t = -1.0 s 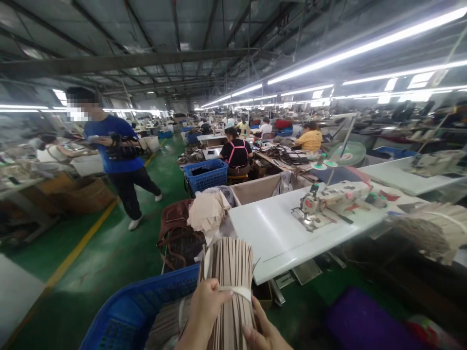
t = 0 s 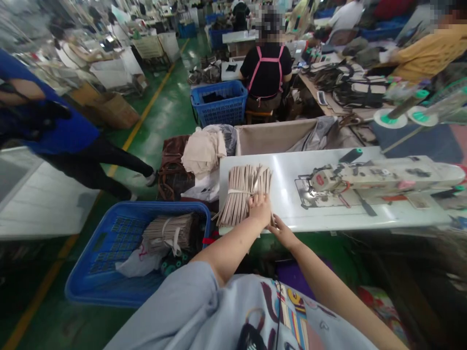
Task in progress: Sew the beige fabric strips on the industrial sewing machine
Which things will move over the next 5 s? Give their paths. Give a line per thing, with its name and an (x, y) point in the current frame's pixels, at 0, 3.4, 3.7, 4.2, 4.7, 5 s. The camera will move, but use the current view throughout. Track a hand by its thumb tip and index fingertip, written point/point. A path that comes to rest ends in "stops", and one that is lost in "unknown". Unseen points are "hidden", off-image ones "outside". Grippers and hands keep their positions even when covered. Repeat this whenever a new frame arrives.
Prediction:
tied bundle of beige fabric strips: (245, 193) (271, 194) (251, 195) (246, 196) stops
left hand: (268, 208)/(269, 195) (259, 199)/(258, 198) (242, 196)/(242, 196) (236, 196)/(232, 196) (239, 199)/(232, 192) (240, 198)/(231, 189)

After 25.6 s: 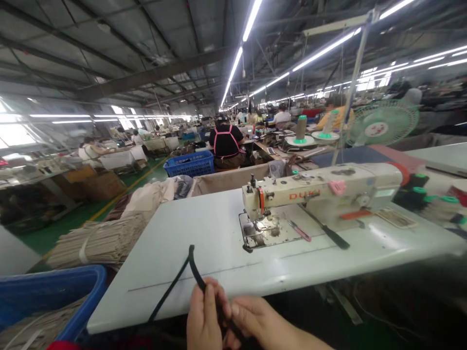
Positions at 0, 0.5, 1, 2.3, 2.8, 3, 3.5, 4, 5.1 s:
long thin black strap: (196, 272) (200, 236) (237, 226) (257, 236) (257, 233) (257, 234) (258, 237) (250, 236) (247, 236)
left hand: (215, 279)/(220, 279) (181, 202)/(182, 204) (219, 199)/(222, 199) (255, 248)/(251, 227) (255, 243)/(253, 229) (255, 243)/(253, 229) (247, 235)/(248, 225) (244, 233)/(249, 230) (237, 228)/(240, 224)
right hand: (231, 307)/(227, 327) (291, 299)/(297, 320) (272, 270)/(272, 280) (261, 250)/(255, 242) (263, 240)/(257, 235) (264, 238)/(258, 233) (263, 248)/(256, 246) (266, 253)/(252, 245) (262, 254)/(252, 246)

